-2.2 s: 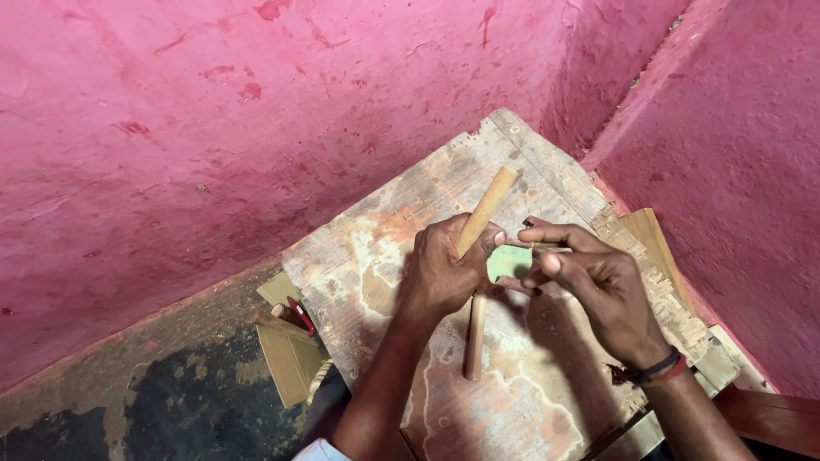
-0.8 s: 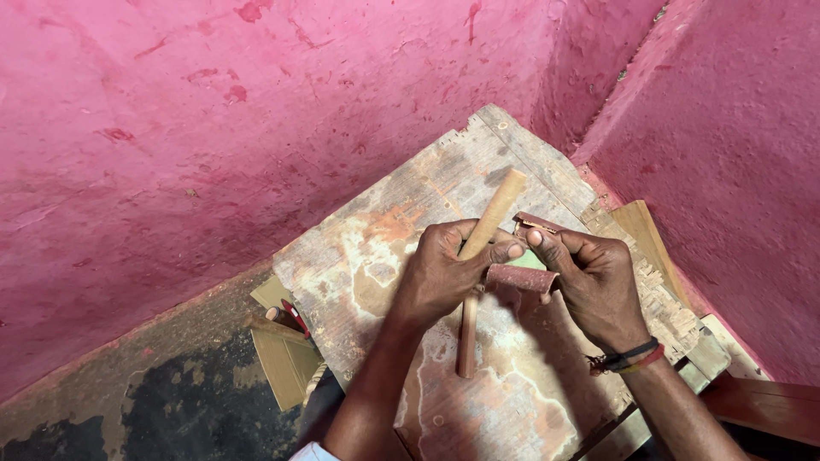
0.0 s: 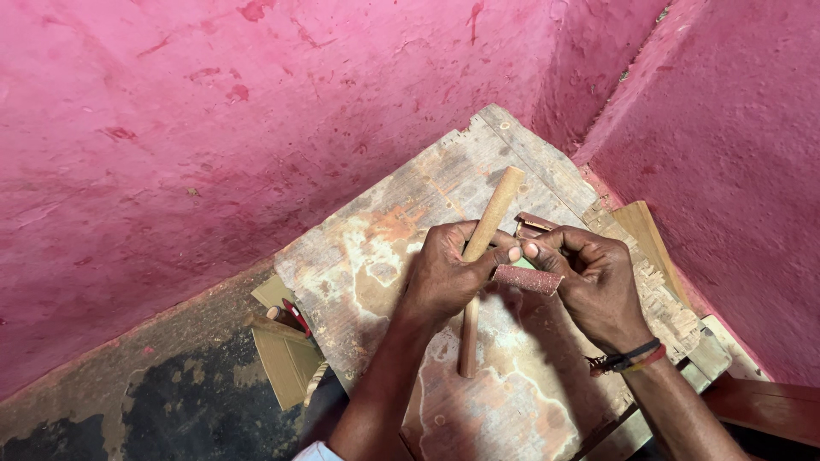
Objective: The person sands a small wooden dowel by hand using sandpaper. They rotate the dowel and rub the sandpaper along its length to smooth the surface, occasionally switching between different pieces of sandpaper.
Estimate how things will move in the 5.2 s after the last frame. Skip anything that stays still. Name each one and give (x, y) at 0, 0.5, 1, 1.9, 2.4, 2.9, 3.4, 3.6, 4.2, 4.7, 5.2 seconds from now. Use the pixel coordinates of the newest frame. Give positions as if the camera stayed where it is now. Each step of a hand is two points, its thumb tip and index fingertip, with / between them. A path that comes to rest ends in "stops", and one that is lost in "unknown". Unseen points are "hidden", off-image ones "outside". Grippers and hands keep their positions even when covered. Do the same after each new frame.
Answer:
light wooden dowel: (491, 218) (485, 214) (492, 225) (472, 214) (480, 217) (480, 216) (477, 226) (486, 236) (502, 235) (475, 216) (507, 205)
green-backed curled sandpaper: (525, 273) (518, 285) (519, 286) (513, 279) (520, 280) (528, 279) (541, 257) (557, 250) (561, 241) (564, 239) (540, 250)
left hand: (519, 250)/(521, 251) (515, 256)/(518, 245) (515, 262)/(512, 252) (512, 251)/(518, 243) (518, 260)/(514, 251) (516, 264)/(517, 251) (528, 247)/(521, 234) (541, 259)/(532, 242) (539, 256)/(521, 250) (485, 219)/(502, 216) (509, 230)/(516, 210)
right hand: (533, 250)/(523, 249) (534, 255)/(531, 242) (532, 262)/(529, 248) (538, 263)/(533, 248) (537, 260)/(529, 253) (539, 262)/(533, 247) (540, 245)/(539, 242) (548, 251)/(548, 239) (551, 247)/(552, 250) (556, 242)/(550, 246) (534, 254)/(528, 251)

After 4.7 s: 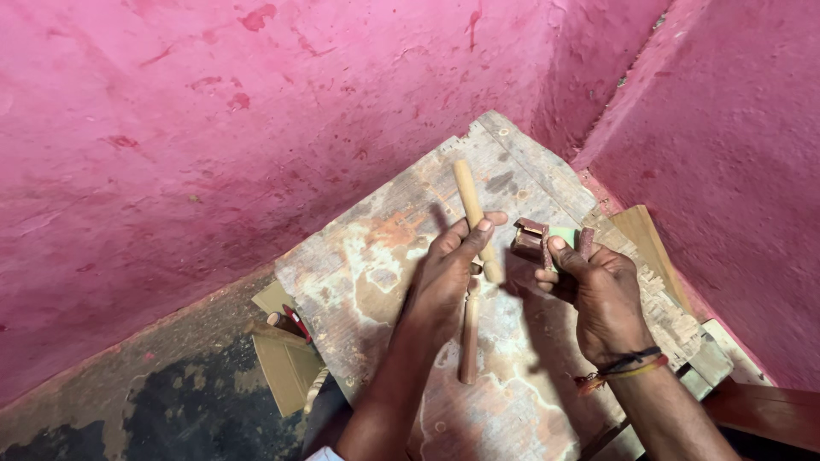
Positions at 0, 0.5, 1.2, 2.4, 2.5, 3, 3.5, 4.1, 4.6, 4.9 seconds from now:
light wooden dowel: (475, 220) (506, 209) (530, 219) (528, 217) (536, 224) (535, 219) (531, 217) (538, 224) (494, 213) (504, 212)
green-backed curled sandpaper: (564, 243) (540, 254) (550, 248) (555, 245) (557, 246) (558, 246) (559, 244) (558, 244) (560, 237) (552, 239)
left hand: (485, 224)/(502, 220) (509, 235)/(516, 214) (517, 253)/(516, 232) (523, 250)/(514, 227) (526, 253)/(523, 232) (524, 247)/(533, 234) (523, 254)/(526, 233) (524, 258)/(528, 236) (506, 241)/(515, 234) (514, 246)/(519, 236)
right hand: (556, 246)/(549, 250) (533, 258)/(528, 254) (547, 262)/(540, 258) (554, 255)/(547, 257) (554, 256)/(545, 257) (554, 255)/(546, 258) (551, 253)/(543, 253) (549, 254)/(543, 254) (555, 246)/(547, 247) (545, 251)/(538, 252)

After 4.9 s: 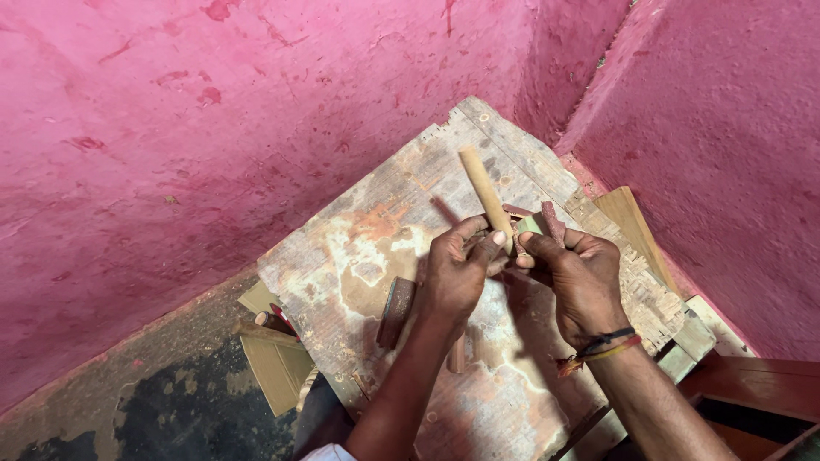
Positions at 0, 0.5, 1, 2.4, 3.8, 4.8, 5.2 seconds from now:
light wooden dowel: (488, 201) (509, 207) (504, 205) (521, 207) (486, 245) (518, 231) (519, 229)
left hand: (499, 236)/(504, 225) (508, 244)/(509, 231) (502, 234)/(502, 218) (512, 245)/(518, 227) (474, 211)/(498, 221) (509, 230)/(512, 238) (504, 226)/(511, 235)
right hand: (530, 239)/(523, 240) (536, 237)/(527, 236) (530, 242)/(524, 236) (537, 235)/(531, 238) (541, 223)/(531, 221) (544, 238)/(538, 229) (543, 240)/(529, 238)

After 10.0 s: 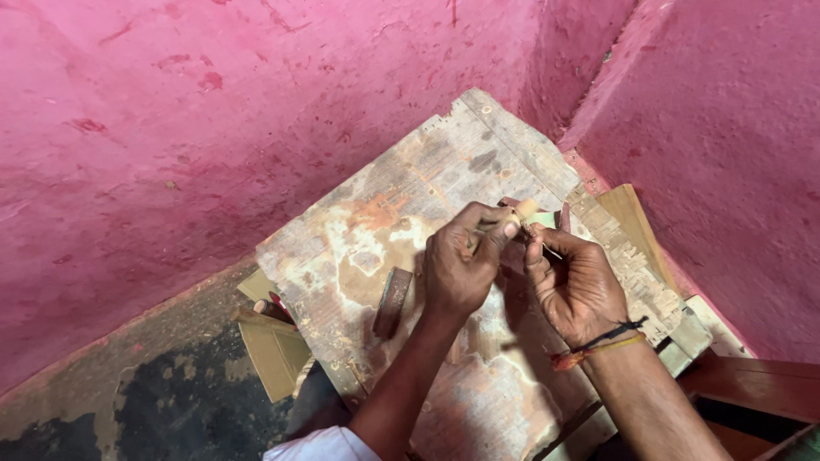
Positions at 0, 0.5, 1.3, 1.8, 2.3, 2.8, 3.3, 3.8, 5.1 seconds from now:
light wooden dowel: (518, 218) (523, 223) (515, 217) (521, 231) (521, 227) (523, 224) (521, 229) (525, 235) (511, 219)

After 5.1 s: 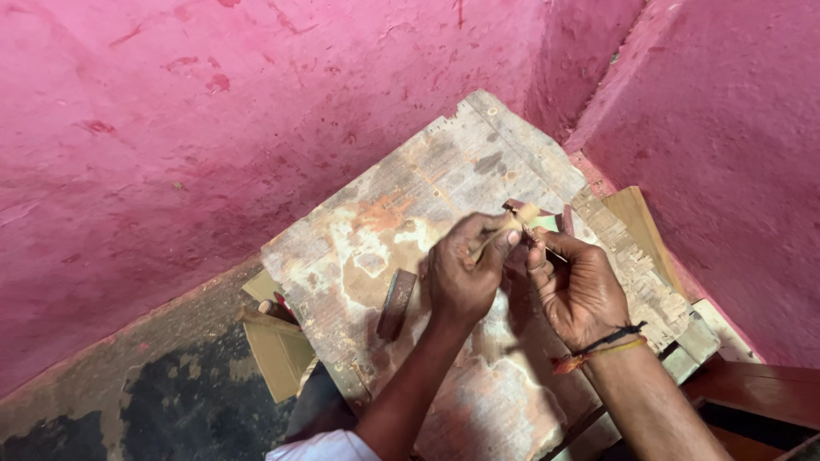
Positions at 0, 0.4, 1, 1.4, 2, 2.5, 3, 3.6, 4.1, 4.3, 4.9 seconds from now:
light wooden dowel: (515, 222) (518, 220) (519, 227) (522, 236) (498, 223) (499, 237) (503, 239) (505, 228) (502, 225) (515, 230) (508, 228)
left hand: (511, 229)/(509, 224) (508, 229)/(512, 224) (505, 231)/(511, 229) (509, 234)/(511, 238) (505, 226)/(496, 229) (506, 236)/(505, 238) (506, 239)/(506, 242) (502, 239)/(502, 236) (495, 231)/(498, 230) (505, 236)/(510, 236) (499, 229)/(505, 233)

